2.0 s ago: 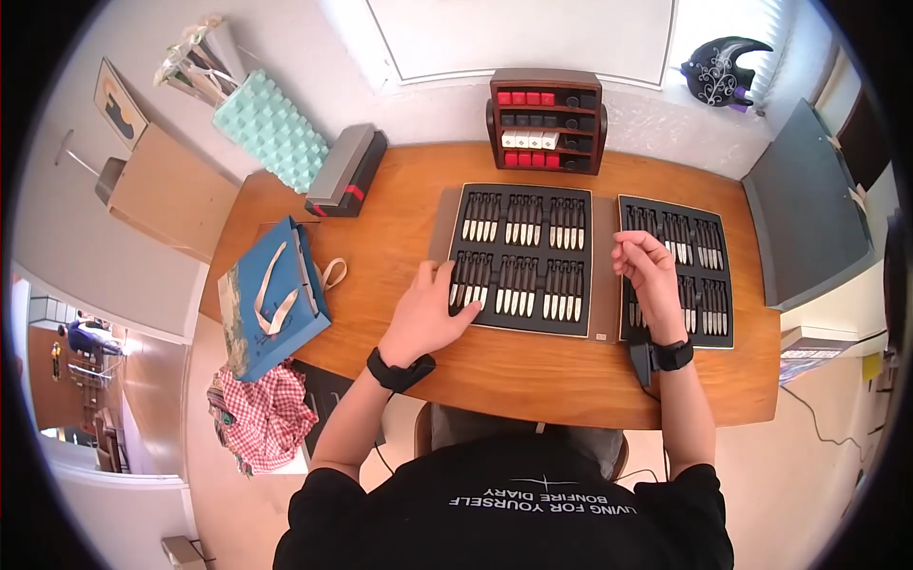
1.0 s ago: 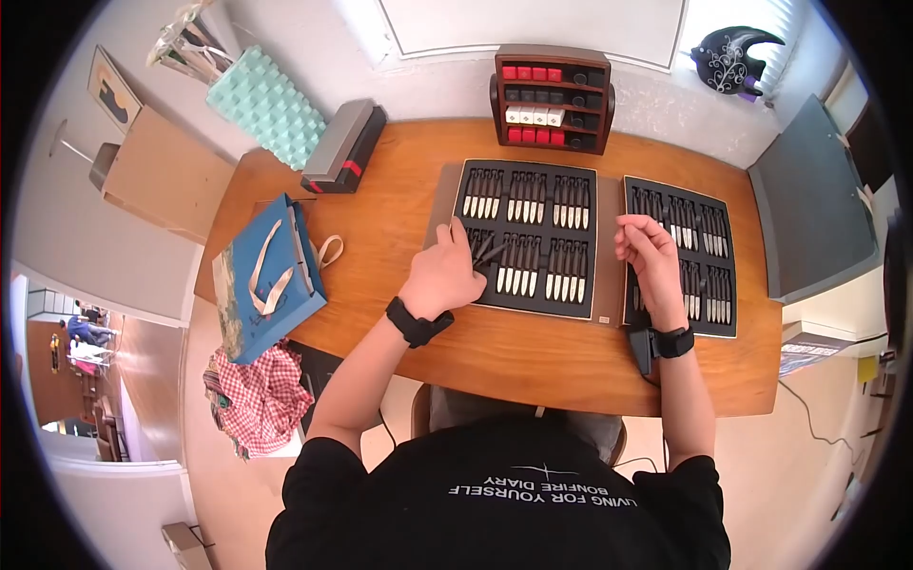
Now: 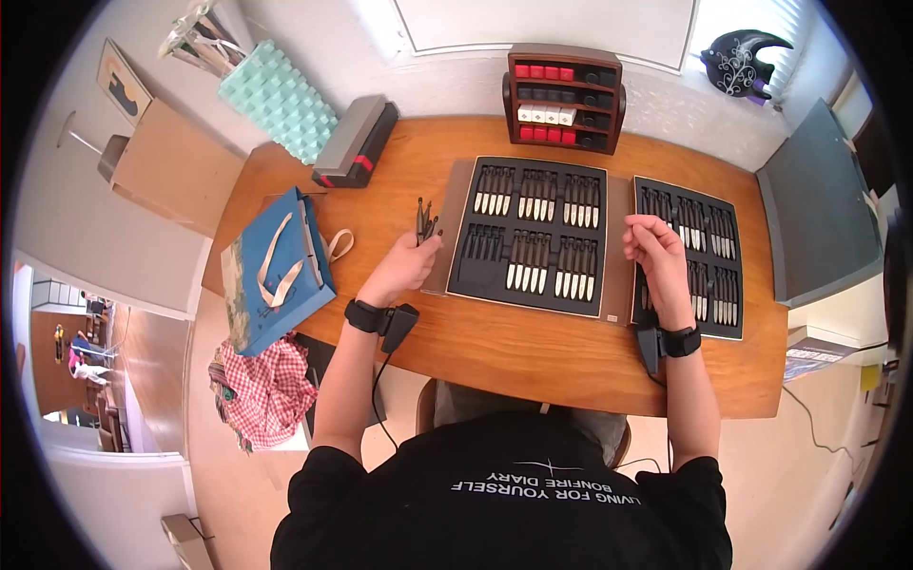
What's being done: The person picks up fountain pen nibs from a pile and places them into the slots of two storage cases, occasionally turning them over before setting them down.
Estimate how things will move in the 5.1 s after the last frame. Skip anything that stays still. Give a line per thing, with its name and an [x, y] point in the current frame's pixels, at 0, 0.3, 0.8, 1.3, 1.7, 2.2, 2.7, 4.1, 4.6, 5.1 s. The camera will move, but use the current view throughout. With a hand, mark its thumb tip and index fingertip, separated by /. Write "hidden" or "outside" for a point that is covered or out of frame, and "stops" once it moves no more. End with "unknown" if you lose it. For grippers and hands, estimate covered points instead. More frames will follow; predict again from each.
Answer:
bunch of brown and white sticks: [425, 225] [412, 243] hidden hidden hidden hidden [423, 246] stops
bunch of brown and white sticks: [494, 191] [494, 191] [494, 191] [498, 184] [497, 180] [457, 161] [423, 213] [405, 245] stops
left hand: [437, 239]/[436, 250] [413, 255]/[400, 246] [463, 222]/[437, 210] [507, 207]/[467, 177] [489, 203]/[465, 179] [457, 184]/[457, 189] [432, 230]/[426, 249] [533, 216]/[507, 197] [530, 221]/[515, 213] [521, 210]/[509, 205]

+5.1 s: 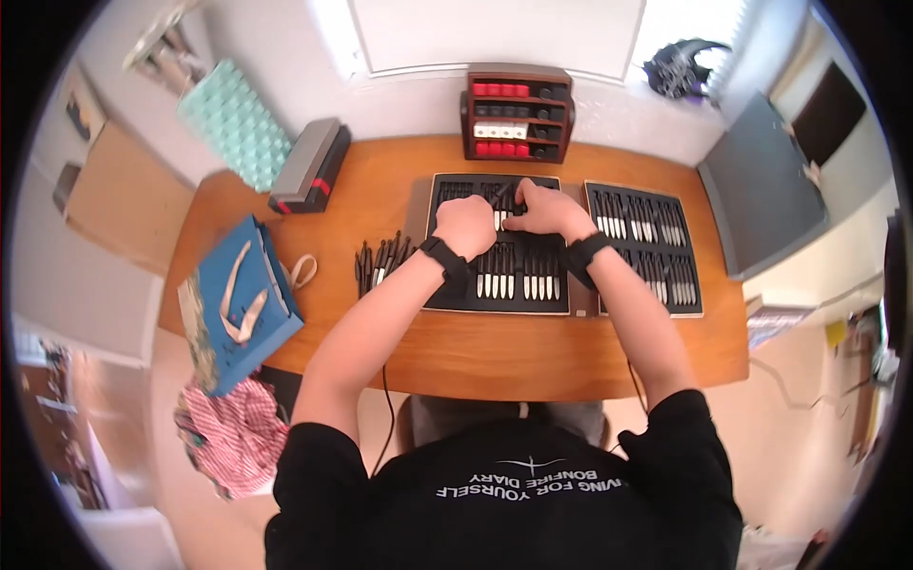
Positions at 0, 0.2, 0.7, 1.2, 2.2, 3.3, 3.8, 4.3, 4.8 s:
bunch of brown and white sticks: [498, 197] [498, 196] [493, 195] [473, 188] hidden hidden hidden hidden hidden
bunch of brown and white sticks: [508, 208] [508, 208] [508, 208] [508, 208] [500, 200] [505, 208] [420, 301] [373, 307] [373, 294]
left hand: [483, 222]/[470, 218] [491, 213]/[471, 205] [494, 214]/[476, 199] [474, 211]/[452, 209] [396, 307]/[376, 276] [397, 299]/[380, 269] [404, 289]/[428, 278] [361, 288]/[379, 294] [384, 295]/[361, 281]
right hand: [507, 228]/[524, 201] [508, 226]/[525, 198] [508, 228]/[523, 202] [509, 229]/[526, 199] [490, 222]/[525, 195] [501, 228]/[512, 237] [433, 324]/[438, 299] [450, 336]/[443, 299] [523, 312]/[523, 291]

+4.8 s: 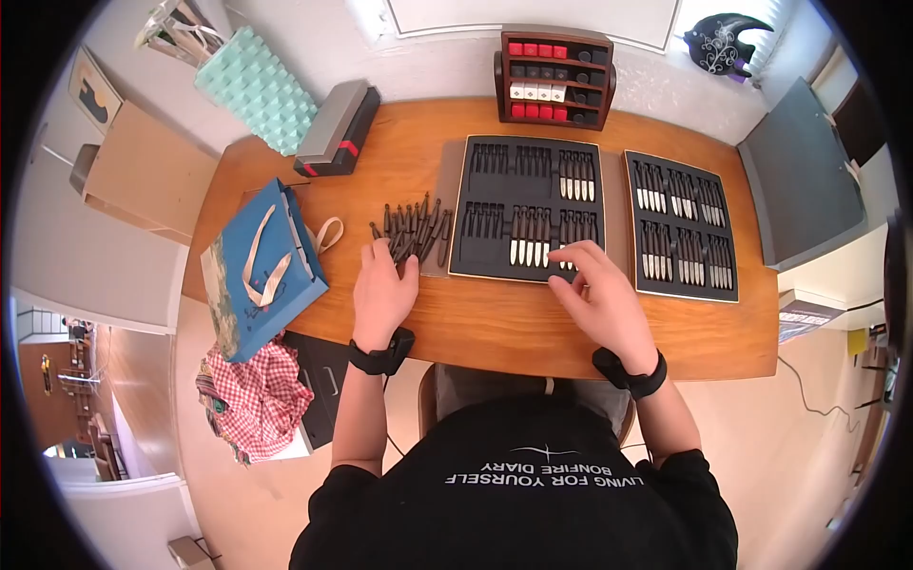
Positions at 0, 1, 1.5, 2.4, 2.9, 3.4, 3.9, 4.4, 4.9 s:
bunch of brown and white sticks: [521, 235] [523, 227] [512, 213] hidden hidden hidden hidden hidden hidden
bunch of brown and white sticks: [541, 237] [541, 237] [541, 237] [538, 237] [540, 220] [515, 242] [445, 286] [407, 246] hidden
left hand: [412, 259]/[389, 244] [524, 256]/[502, 229] [510, 233]/[492, 226] [500, 304]/[494, 259] unknown
right hand: [558, 283]/[559, 261] [574, 283]/[575, 262] [577, 286]/[578, 269] [534, 261]/[556, 218] [543, 243]/[557, 204] [526, 268]/[520, 228] [510, 314]/[502, 264] [545, 306]/[537, 272] [605, 261]/[608, 236]

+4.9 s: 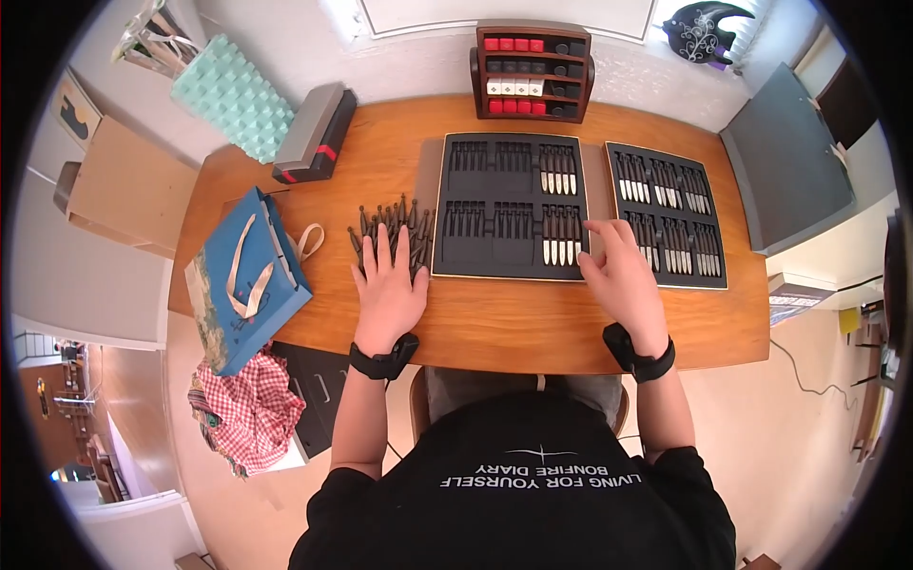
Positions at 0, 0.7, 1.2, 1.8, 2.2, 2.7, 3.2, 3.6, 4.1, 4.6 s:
bunch of brown and white sticks: [561, 170] [558, 163] [562, 152] [547, 176] [466, 266] [454, 264] [462, 278] [380, 246] hidden hidden
right hand: [590, 255]/[592, 229] [551, 188]/[586, 145] [565, 175]/[584, 152] [552, 201]/[535, 187] [491, 288]/[477, 254] [509, 277]/[497, 252] [495, 279]/[480, 255] [538, 268]/[525, 257] [569, 217]/[564, 209] [539, 181]/[560, 185]

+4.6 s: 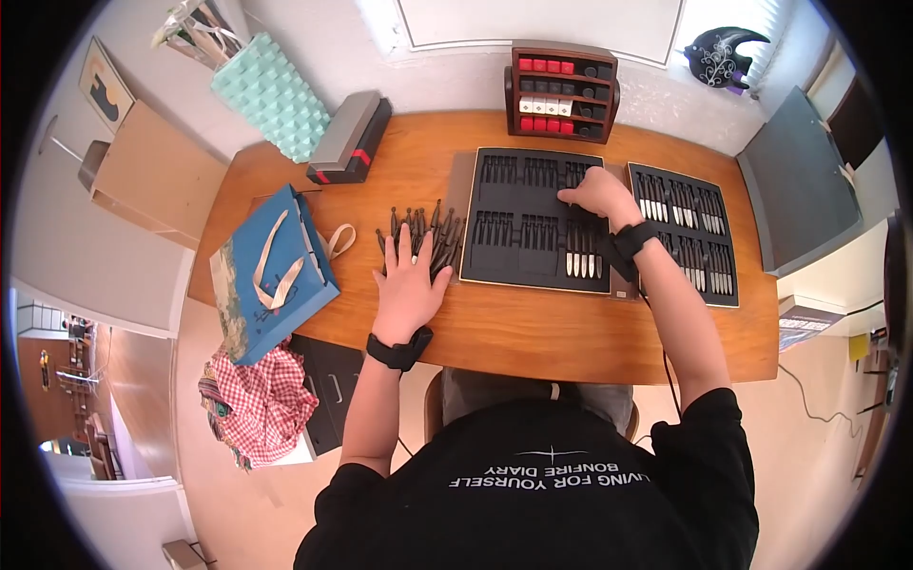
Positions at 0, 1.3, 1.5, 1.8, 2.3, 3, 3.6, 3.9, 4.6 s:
bunch of brown and white sticks: [575, 248] [575, 248] [575, 248] [575, 248] [575, 248] [582, 237] [580, 236] [564, 227] hidden
left hand: [447, 271]/[425, 235] [445, 271]/[420, 226] [446, 279]/[431, 238] [450, 278]/[432, 237] [552, 280]/[530, 261] [580, 263]/[556, 243] [569, 258]/[555, 242] [552, 246]/[544, 238] [458, 266]/[430, 231]
right hand: [565, 197]/[583, 202] [565, 317]/[565, 313] [573, 309]/[575, 304] [610, 285]/[613, 279] [653, 207]/[643, 212] [678, 204]/[667, 205] [673, 207]/[664, 208] [673, 208]/[664, 209] [654, 222]/[648, 225]

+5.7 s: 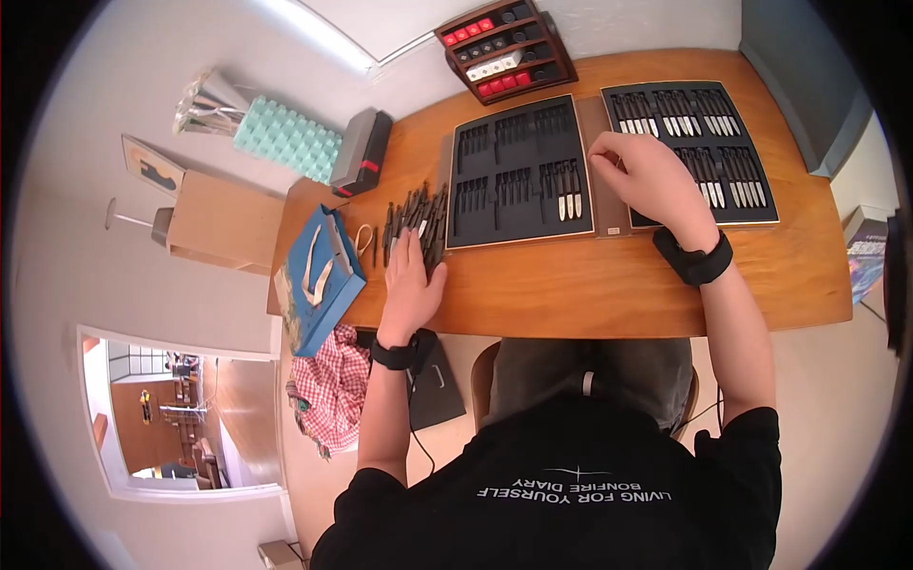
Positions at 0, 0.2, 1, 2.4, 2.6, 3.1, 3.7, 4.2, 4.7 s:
bunch of brown and white sticks: [568, 190] [568, 190] [569, 181] [385, 213] [384, 222] [381, 243] stops
left hand: [436, 264]/[409, 228] [507, 224]/[496, 207] [565, 197]/[544, 202] [395, 221]/[387, 243] [411, 223]/[382, 201] [528, 293]/[532, 246] [588, 279]/[584, 209] stops
right hand: [600, 159]/[602, 161] [602, 157]/[606, 158] [614, 154]/[617, 159] [600, 166]/[603, 167] [599, 165]/[601, 166] [603, 152]/[600, 146] [629, 120]/[647, 121] [630, 131]/[651, 133] [640, 121]/[656, 124]

